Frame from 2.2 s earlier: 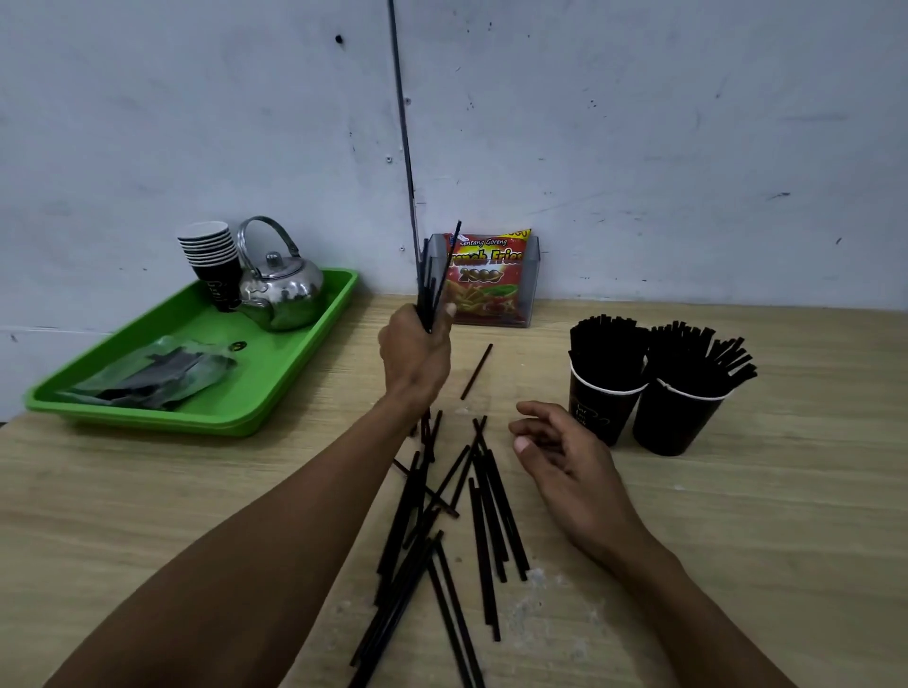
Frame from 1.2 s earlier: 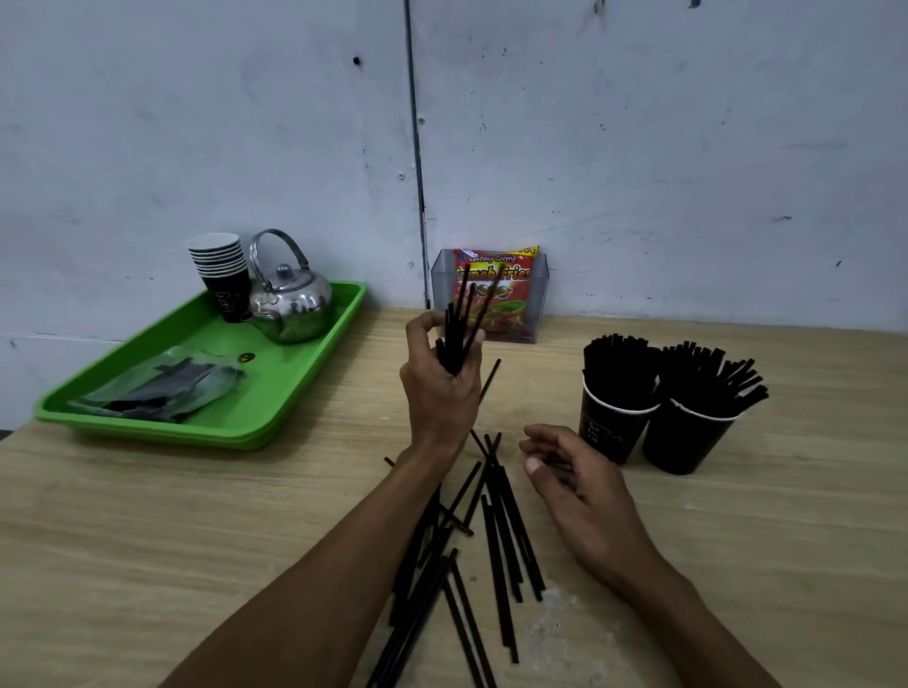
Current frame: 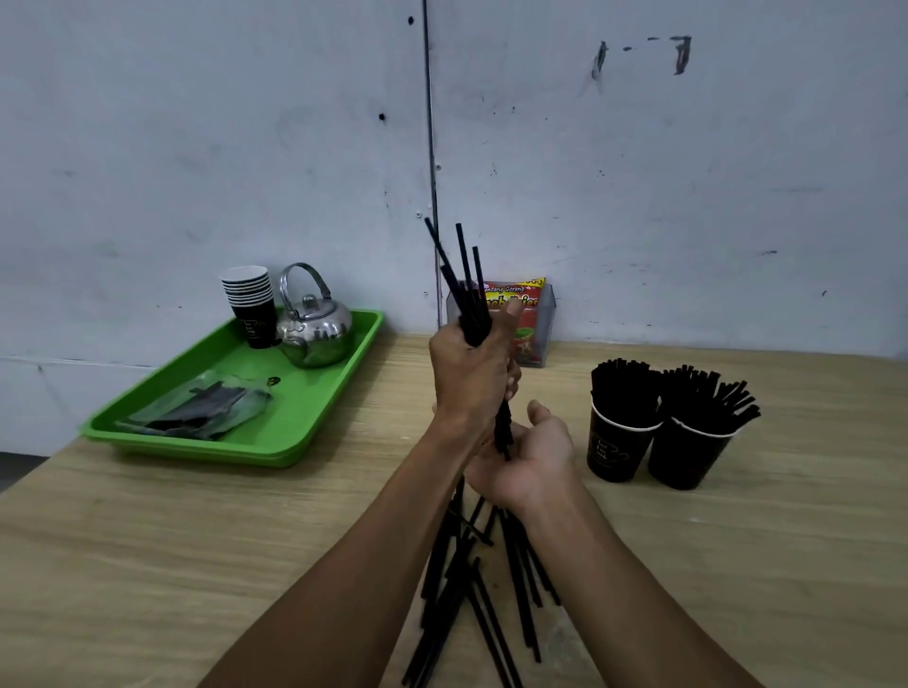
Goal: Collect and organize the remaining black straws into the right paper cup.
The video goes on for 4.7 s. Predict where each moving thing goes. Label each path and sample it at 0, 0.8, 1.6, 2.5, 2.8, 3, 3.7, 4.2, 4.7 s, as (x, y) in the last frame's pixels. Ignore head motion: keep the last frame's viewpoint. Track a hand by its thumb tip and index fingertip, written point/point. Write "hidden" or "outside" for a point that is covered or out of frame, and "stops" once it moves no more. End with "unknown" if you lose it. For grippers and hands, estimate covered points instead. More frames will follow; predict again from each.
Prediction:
bundle of black straws: (482, 343) (453, 363) (413, 392) (392, 399) (385, 401) (385, 403) (438, 362) (625, 304) (705, 328)
left hand: (516, 301)/(500, 341) (482, 351)/(466, 388) (439, 384)/(429, 412) (420, 383)/(435, 388) (399, 373)/(392, 350) unknown
right hand: (523, 394)/(476, 389) (557, 283)/(510, 312) (379, 287)/(397, 332) (347, 367)/(382, 360) (347, 401)/(367, 356) (349, 397)/(369, 351) (461, 345)/(461, 311) (761, 395)/(816, 322) (674, 454)/(720, 372)

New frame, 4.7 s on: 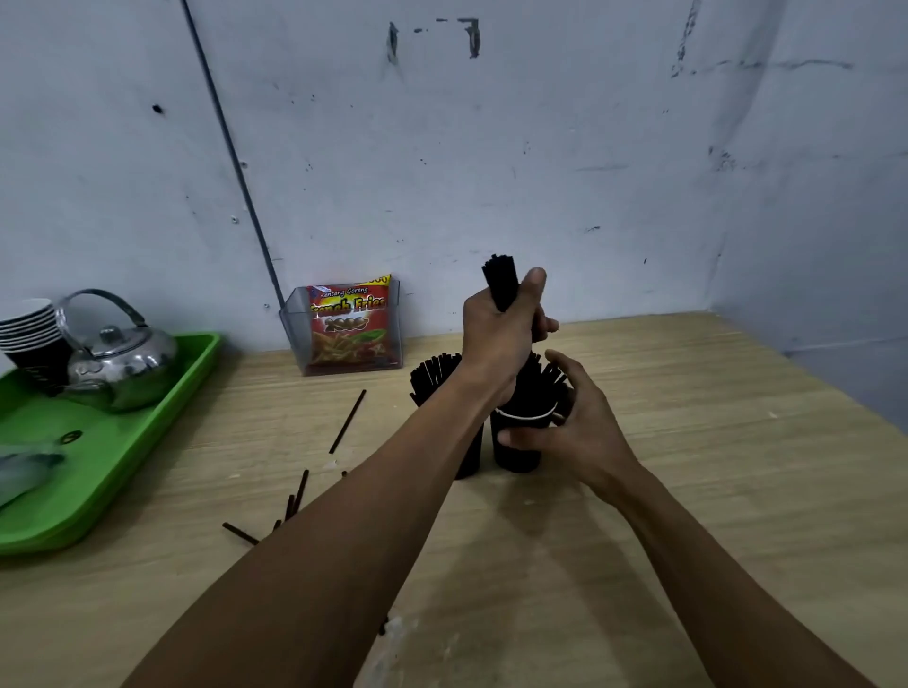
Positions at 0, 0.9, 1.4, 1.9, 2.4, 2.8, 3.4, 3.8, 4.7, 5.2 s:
bundle of black straws: (511, 312) (525, 363) (530, 375) hidden hidden hidden hidden hidden hidden hidden
bunch of black straws: (291, 514) (291, 514) (291, 514) (291, 514) (291, 514) (291, 514) (291, 514) (283, 640) (348, 603) (345, 515)
left hand: (536, 274)/(538, 315) (566, 282)/(538, 298) (504, 318)/(528, 298) (460, 244)/(494, 262) (429, 252)/(467, 277) (400, 265)/(436, 291) (222, 476)/(218, 498) (261, 496)/(271, 508) (272, 458)/(269, 448) (239, 466)/(239, 457)
right hand: (497, 444)/(542, 352) (503, 438)/(540, 355) (509, 422)/(550, 335) (507, 337)/(502, 333) (493, 357)/(500, 306) (482, 376)/(493, 325) (305, 537)/(348, 509) (201, 595)/(317, 477) (311, 537)/(320, 508) (318, 528)/(331, 485)

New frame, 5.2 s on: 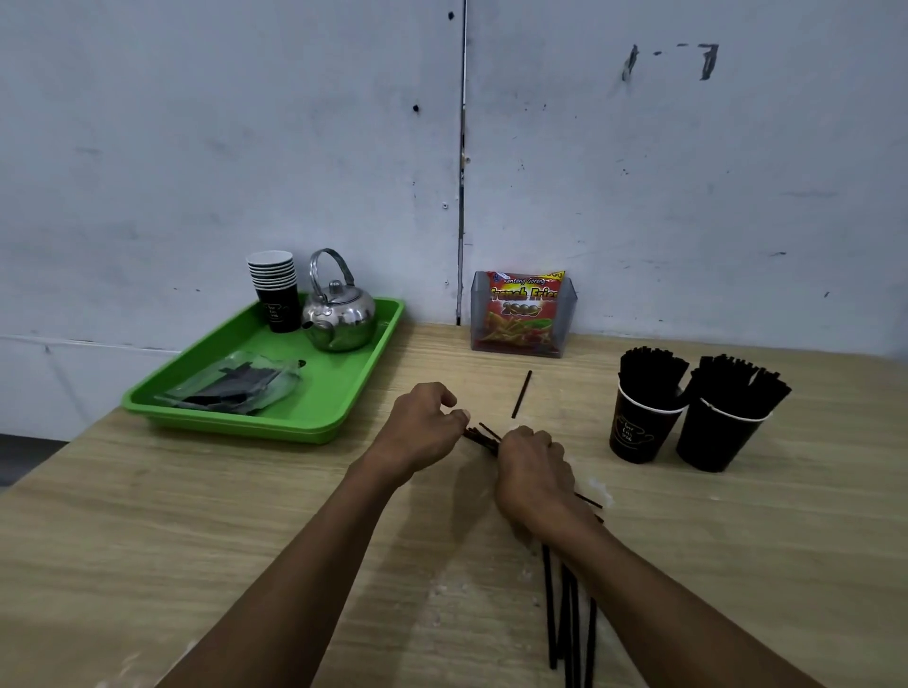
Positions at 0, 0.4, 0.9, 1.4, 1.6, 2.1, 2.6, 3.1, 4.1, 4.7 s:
bunch of black straws: (536, 471) (529, 458) (532, 385) (558, 369) (546, 389) (537, 401) (546, 413) (547, 405) (555, 418) (597, 438)
left hand: (466, 408)/(455, 402) (451, 402)/(444, 396) (443, 396)/(445, 395) (455, 418)/(471, 405) (469, 403)/(485, 391) (537, 300)/(549, 333) (567, 328)/(585, 352) (514, 306)/(541, 329) (533, 401)/(526, 412) (555, 498)/(564, 476)
right hand: (516, 476)/(521, 443) (514, 469)/(512, 435) (530, 400)/(522, 392) (538, 351)/(531, 358) (525, 373)/(519, 389) (518, 391)/(512, 394) (521, 400)/(519, 418) (529, 373)/(534, 405) (551, 349)/(539, 385) (594, 391)/(607, 430)

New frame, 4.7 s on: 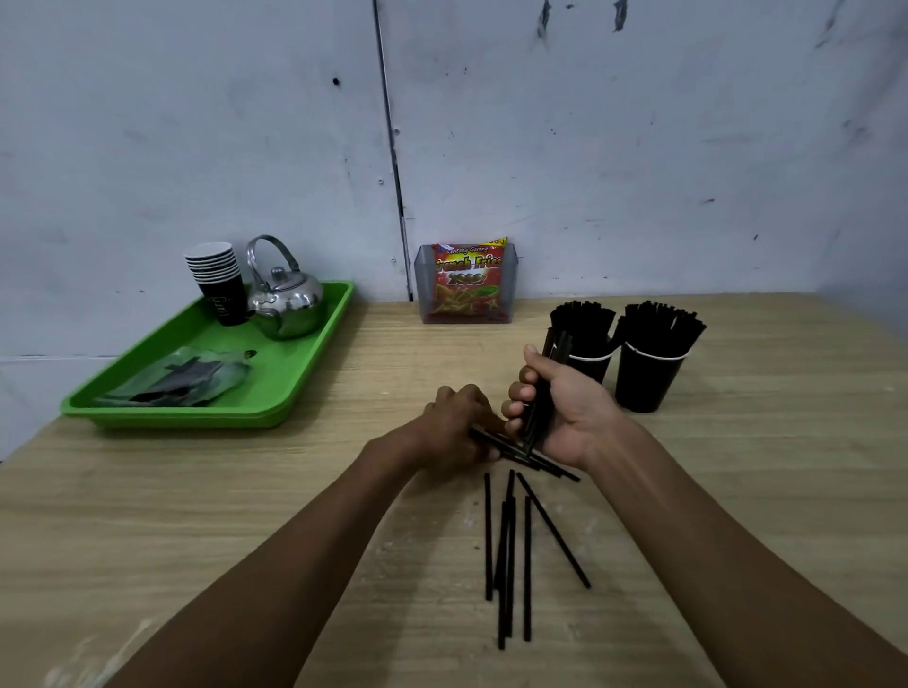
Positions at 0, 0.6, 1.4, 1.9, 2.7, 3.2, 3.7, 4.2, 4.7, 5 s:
bunch of black straws: (543, 394) (555, 416) (537, 417) (508, 394) (494, 408) (549, 428) (621, 455) (629, 463) (614, 462) (613, 463)
left hand: (498, 452)/(508, 431) (474, 433)/(474, 426) (443, 415)/(447, 405) (468, 372)/(478, 391) (494, 353)/(479, 361) (493, 423)/(466, 453) (557, 512)/(514, 474) (500, 503)/(500, 478) (513, 483)/(513, 470) (504, 482)/(503, 460)
right hand: (522, 346)/(533, 381) (533, 368)/(542, 399) (515, 372)/(524, 399) (480, 341)/(468, 367) (479, 364)/(459, 381) (526, 376)/(516, 400) (587, 403)/(583, 423) (594, 412)/(592, 430) (586, 413)/(584, 428) (587, 410)/(586, 425)

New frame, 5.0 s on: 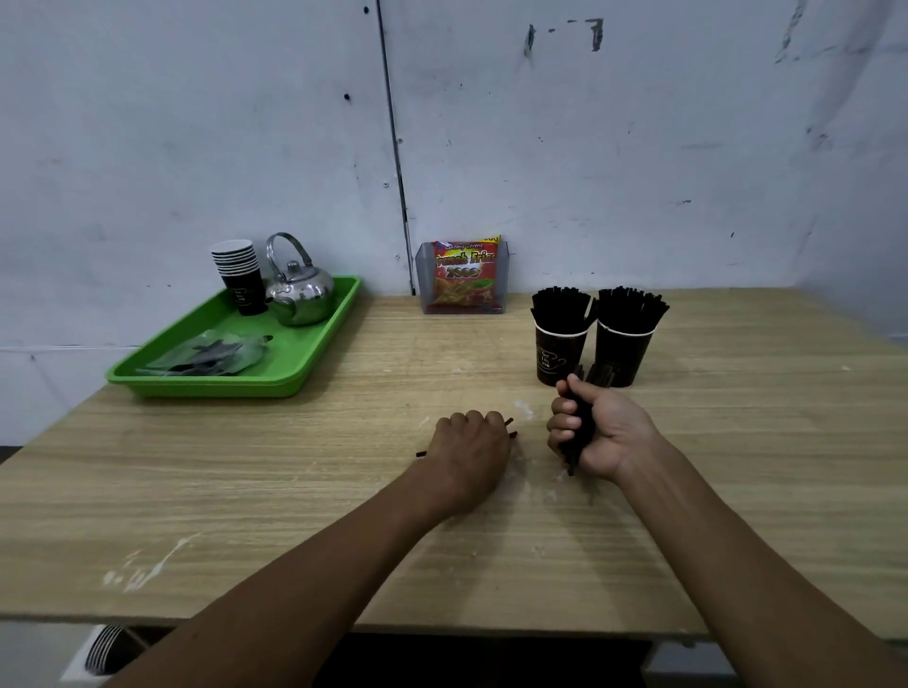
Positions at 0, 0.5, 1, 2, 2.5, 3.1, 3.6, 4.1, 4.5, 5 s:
bunch of black straws: (580, 420) (555, 425) (534, 417) (515, 363) (507, 387) (529, 376) (579, 258) (572, 282) (564, 295) (560, 301)
left hand: (487, 438)/(488, 422) (481, 378)/(492, 371) (552, 336)/(554, 368) (434, 323)/(452, 332) (508, 287)/(522, 298) (494, 289)/(515, 299) (483, 296)/(505, 318) (491, 300)/(511, 323) (499, 300)/(516, 318) (510, 283)/(525, 299)
right hand: (560, 376)/(557, 387) (537, 378)/(530, 395) (541, 343)/(501, 358) (479, 321)/(500, 367) (480, 378)/(490, 408) (504, 345)/(503, 386) (562, 228)/(559, 259) (546, 252)/(552, 277) (570, 208)/(555, 261) (566, 250)/(550, 245)

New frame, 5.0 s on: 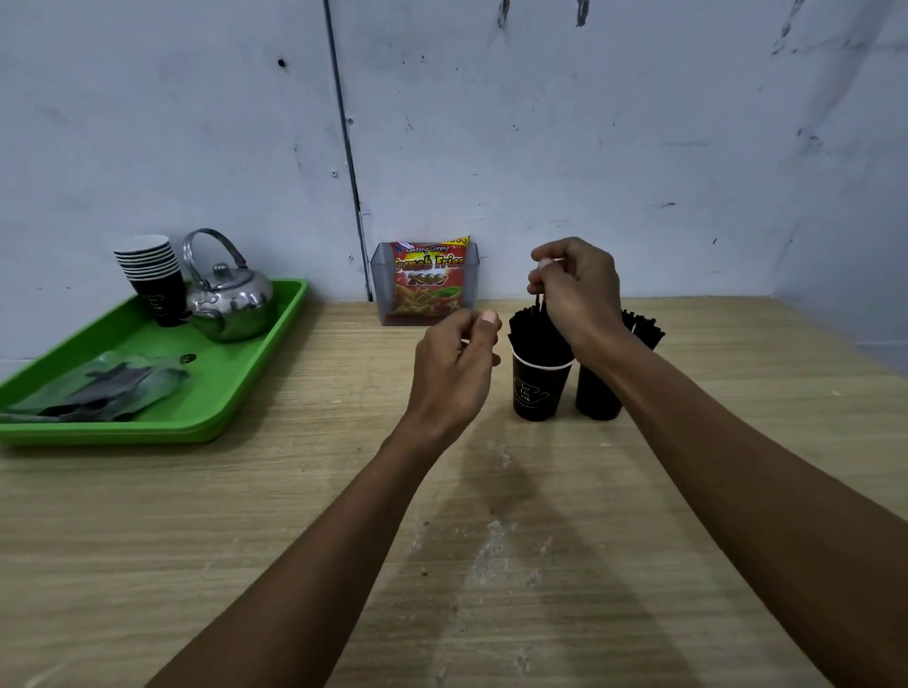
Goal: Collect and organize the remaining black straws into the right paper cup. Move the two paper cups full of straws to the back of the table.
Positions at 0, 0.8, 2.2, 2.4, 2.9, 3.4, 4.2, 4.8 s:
black paper cup of straws: (539, 376) (539, 376) (539, 376) (539, 376) (523, 367) (347, 330) (323, 272) (320, 266)
black paper cup of straws: (606, 377) (606, 377) (606, 377) (606, 377) (601, 373) (461, 351) (379, 320) (378, 317)
left hand: (484, 309)/(501, 328) (473, 311)/(496, 319) (520, 377)/(496, 335) (556, 403)/(503, 334) (549, 386)/(501, 336) (379, 348)/(328, 306) (333, 293)/(305, 274) (321, 294)/(298, 274)
right hand: (550, 266)/(531, 259) (498, 318)/(506, 292) (660, 266)/(662, 256) (633, 370)/(647, 326) (579, 401)/(594, 353) (441, 380)/(460, 334) (359, 343)/(376, 303) (357, 337)/(376, 299)

